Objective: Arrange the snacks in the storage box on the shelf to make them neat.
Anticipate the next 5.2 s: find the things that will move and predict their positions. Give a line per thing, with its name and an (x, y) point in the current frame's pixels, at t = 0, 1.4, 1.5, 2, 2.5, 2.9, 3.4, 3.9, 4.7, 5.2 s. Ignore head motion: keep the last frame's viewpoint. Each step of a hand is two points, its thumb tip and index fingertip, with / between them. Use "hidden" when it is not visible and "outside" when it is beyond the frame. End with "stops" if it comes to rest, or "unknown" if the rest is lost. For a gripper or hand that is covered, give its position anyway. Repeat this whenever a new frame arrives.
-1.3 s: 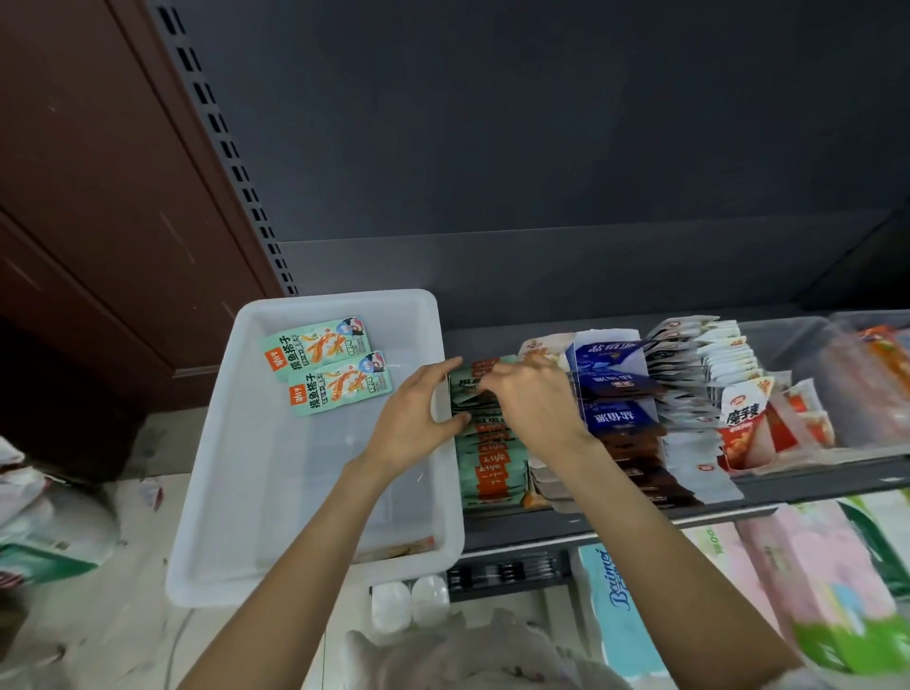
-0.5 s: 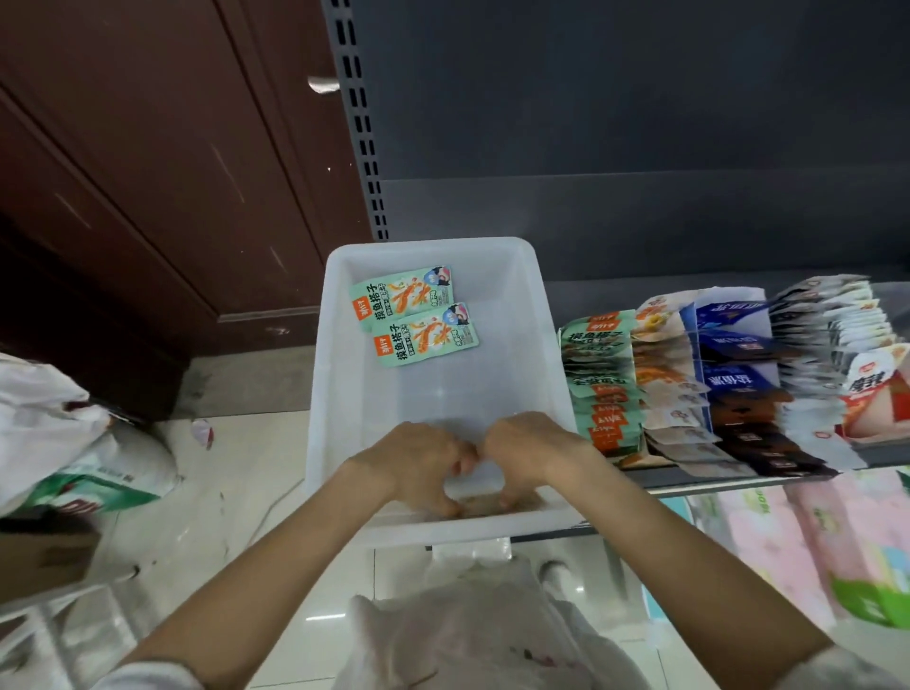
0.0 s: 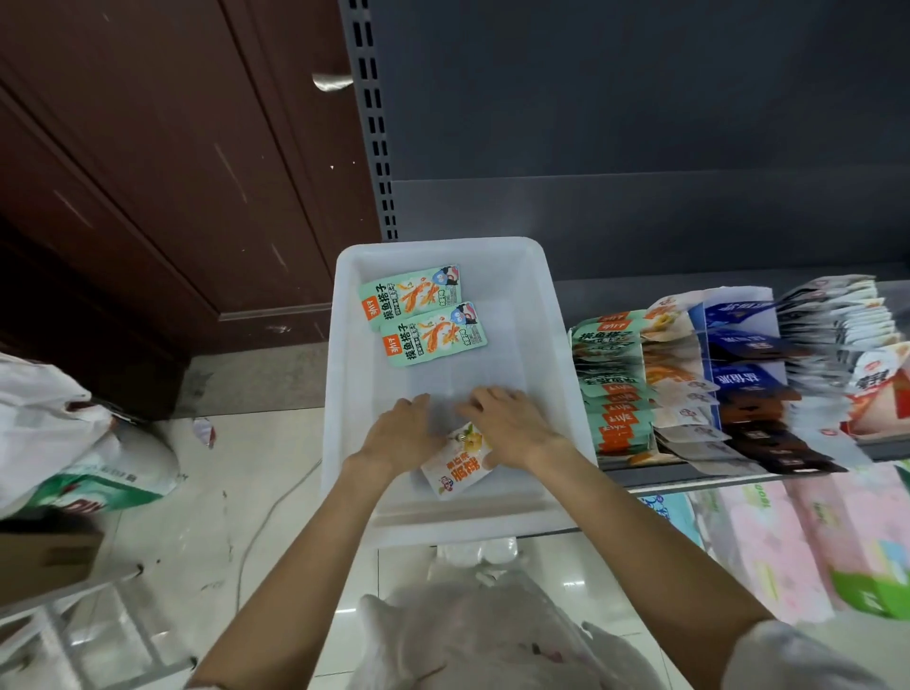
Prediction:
white and orange snack packet: (459, 461) (708, 346) (707, 346) (687, 334) hidden hidden hidden hidden hidden hidden
green snack packet: (434, 336) (434, 336) (434, 336) (434, 336) (434, 336) (428, 337) (462, 384) (701, 314) (602, 344) hidden
left hand: (446, 432)/(429, 394) (675, 364)/(686, 342) (671, 364)/(684, 346) (667, 366)/(674, 348) (438, 339)/(430, 325) (422, 360)/(396, 332) (446, 353)/(457, 340) (605, 329)/(598, 281) (605, 367)/(617, 350) (448, 336)/(443, 300)
right hand: (484, 458)/(460, 404) (807, 318)/(783, 296) (763, 330)/(731, 305) (676, 322)/(665, 307) (531, 304)/(512, 293) (438, 357)/(435, 326) (467, 383)/(480, 326) (750, 324)/(752, 326) (611, 328)/(599, 329) (531, 277)/(513, 269)

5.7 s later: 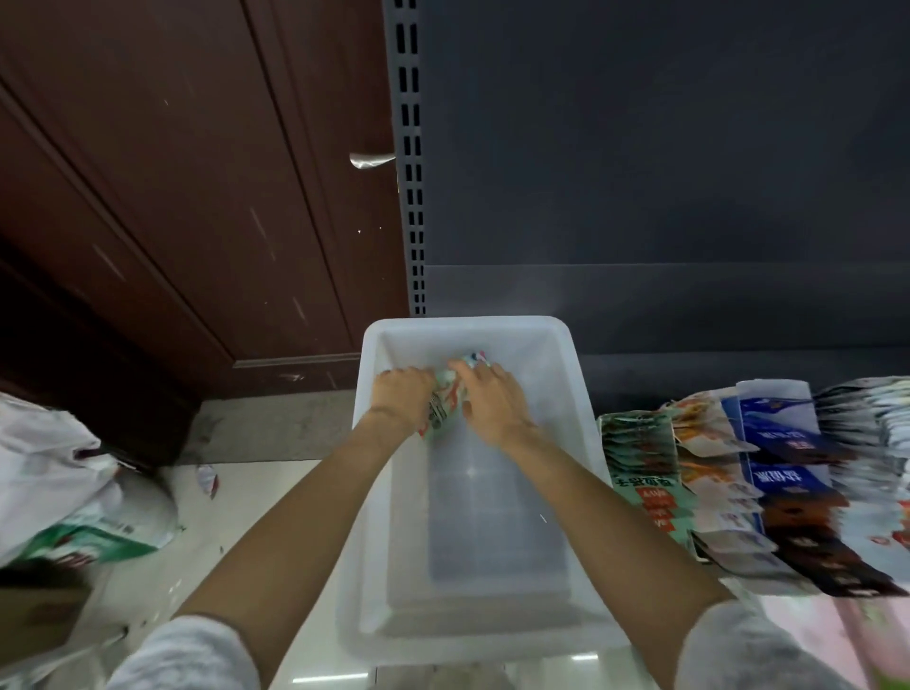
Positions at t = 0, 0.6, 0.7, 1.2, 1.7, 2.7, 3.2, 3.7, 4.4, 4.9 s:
green snack packet: (446, 391) (620, 400) (674, 375) (671, 386) (645, 401) (690, 431) hidden hidden hidden hidden
left hand: (417, 393)/(425, 370) (590, 405)/(594, 394) (636, 377)/(644, 363) (650, 393)/(638, 394) (619, 404)/(614, 389) (698, 429)/(716, 412) outside (886, 438)/(866, 403) (863, 444)/(863, 411) outside
right hand: (467, 402)/(455, 366) (626, 407)/(631, 379) (690, 385)/(698, 370) (700, 381)/(696, 370) (682, 390)/(683, 382) (745, 482)/(720, 461) outside outside (876, 383)/(848, 371) (883, 406)/(857, 374)

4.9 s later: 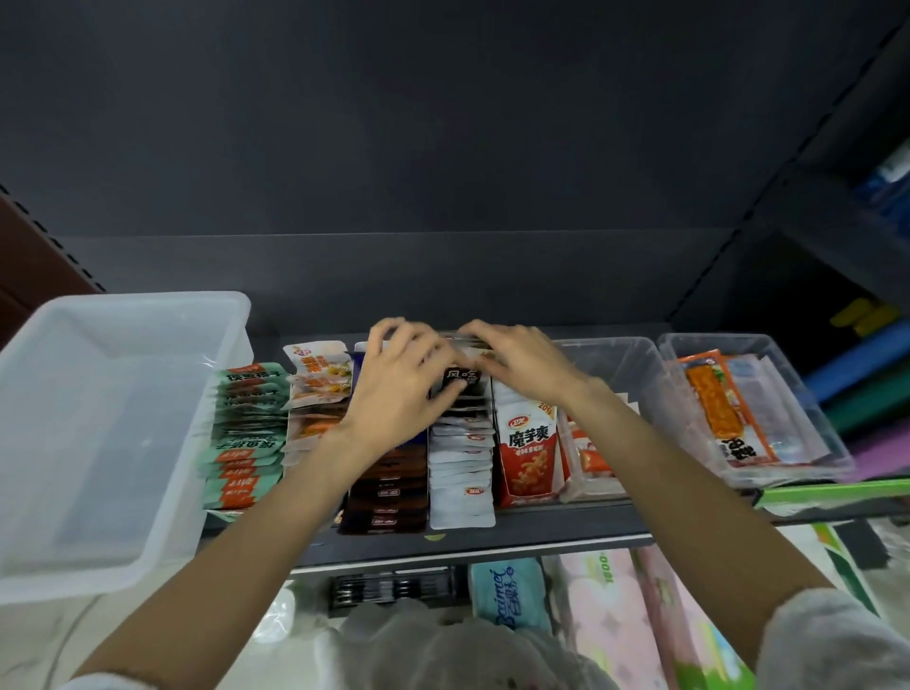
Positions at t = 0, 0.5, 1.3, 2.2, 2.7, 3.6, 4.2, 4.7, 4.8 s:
left hand: (465, 377)/(459, 357) (456, 421)/(467, 392) (481, 428)/(467, 395) (474, 468)/(478, 424) (473, 470)/(480, 432) (477, 410)/(462, 349) (477, 410)/(474, 359) (460, 442)/(466, 368) (454, 447)/(447, 382)
right hand: (464, 359)/(456, 331) (466, 363)/(459, 342) (463, 390)/(453, 332) (465, 407)/(454, 351) (458, 404)/(451, 352) (499, 364)/(486, 332) (477, 452)/(476, 432) (487, 417)/(492, 363) (498, 401)/(481, 365)

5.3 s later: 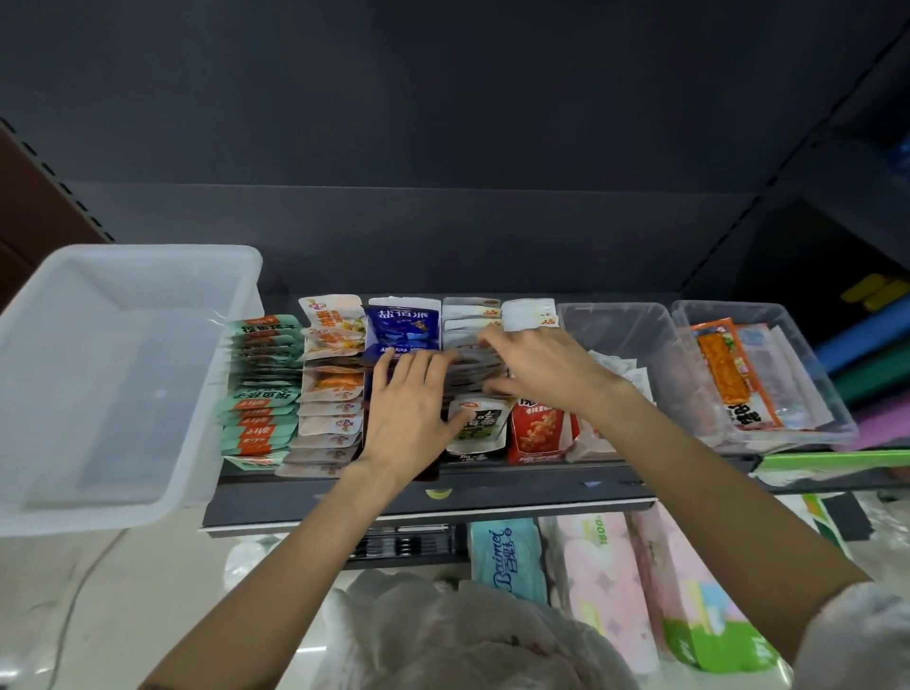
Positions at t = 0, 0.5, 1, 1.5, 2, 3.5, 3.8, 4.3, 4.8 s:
bunch of white seaweed snack packets: (473, 376) (475, 374) (479, 375) (472, 375) (476, 371) (482, 367) stops
left hand: (466, 406)/(449, 355) (460, 397)/(453, 346) (472, 387)/(458, 327) (469, 368)/(458, 334) (468, 341)/(442, 312) (513, 369)/(451, 316) (483, 349)/(446, 315) (478, 352)/(445, 316) (490, 368)/(455, 315)
right hand: (480, 373)/(479, 331) (475, 341)/(461, 337) (551, 368)/(543, 332) (480, 384)/(508, 336) (491, 342)/(514, 293) (469, 304)/(458, 297) (508, 307)/(511, 273) (476, 310)/(479, 268) (481, 315)/(478, 275)

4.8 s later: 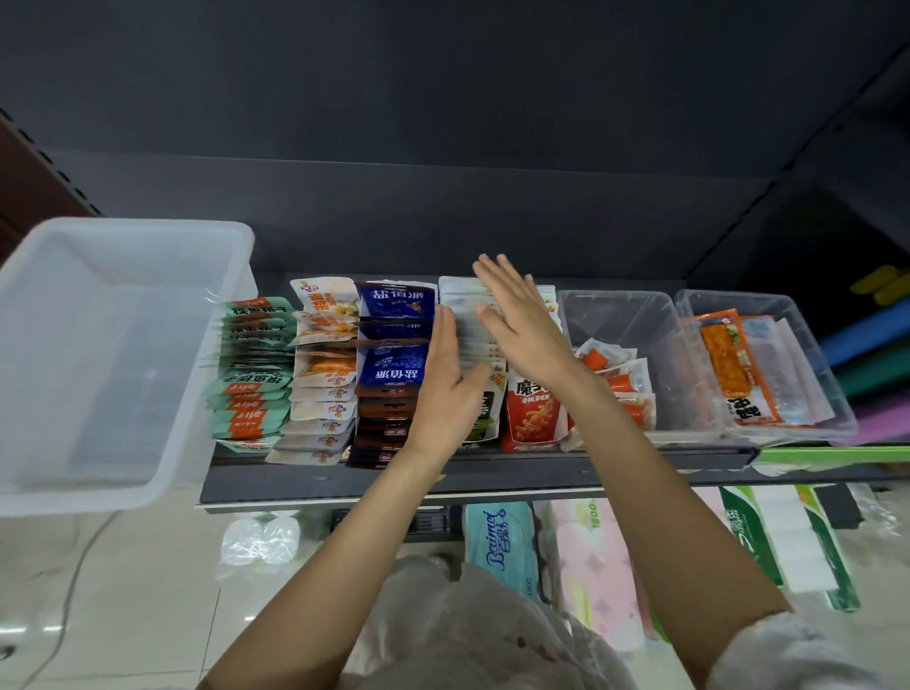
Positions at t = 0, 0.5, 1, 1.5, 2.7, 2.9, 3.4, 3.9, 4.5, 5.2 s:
bunch of white seaweed snack packets: (475, 351) (460, 373) stops
left hand: (486, 358)/(452, 301) (354, 417)/(352, 396) (411, 419)/(414, 352) (384, 377)/(409, 348) (395, 434)/(442, 378) (389, 429)/(442, 368) (390, 405)/(412, 399) (388, 402)/(419, 381) (382, 347)/(400, 320) (382, 366)/(386, 307)
right hand: (478, 302)/(476, 260) (460, 391)/(447, 348) (398, 304)/(395, 283) (407, 302)/(404, 290) (416, 320)/(407, 297) (414, 321)/(405, 296) (415, 319)/(405, 295) (414, 319)/(402, 290) (397, 389)/(398, 341) (411, 318)/(418, 282)

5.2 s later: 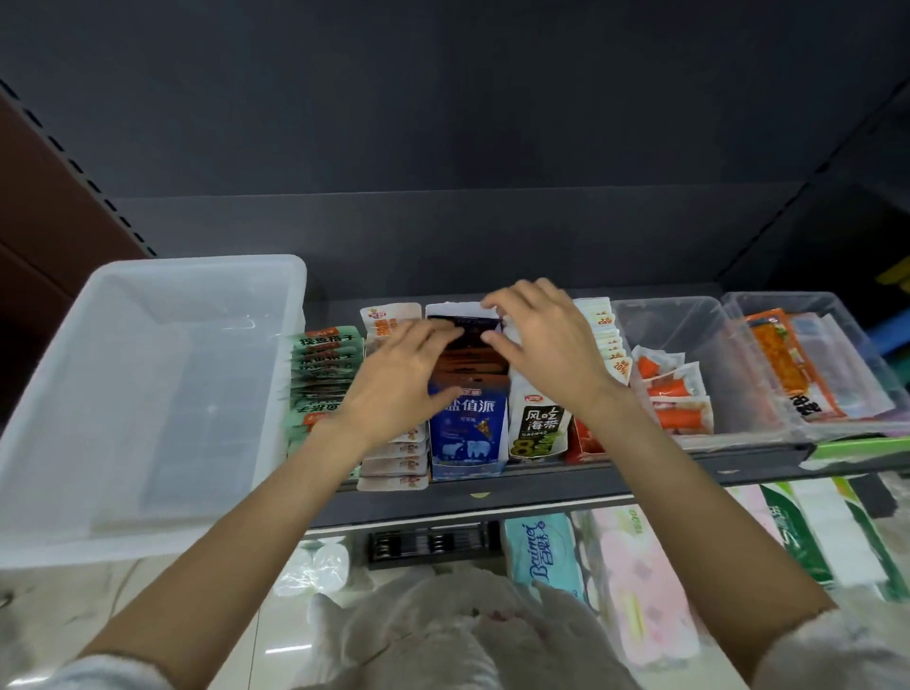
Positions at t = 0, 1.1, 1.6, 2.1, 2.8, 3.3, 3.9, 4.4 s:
left hand: (457, 387)/(456, 329) (459, 372)/(448, 346) (454, 438)/(451, 373) (430, 330)/(434, 318) (453, 331)/(461, 322) (455, 323)/(464, 299) (461, 335)/(477, 309) (454, 319)/(469, 309)
right hand: (484, 338)/(489, 303) (481, 344)/(471, 310) (486, 436)/(465, 361) (482, 417)/(473, 336) (470, 426)/(480, 384) (497, 430)/(487, 406) (470, 398)/(462, 347) (472, 377)/(470, 325)

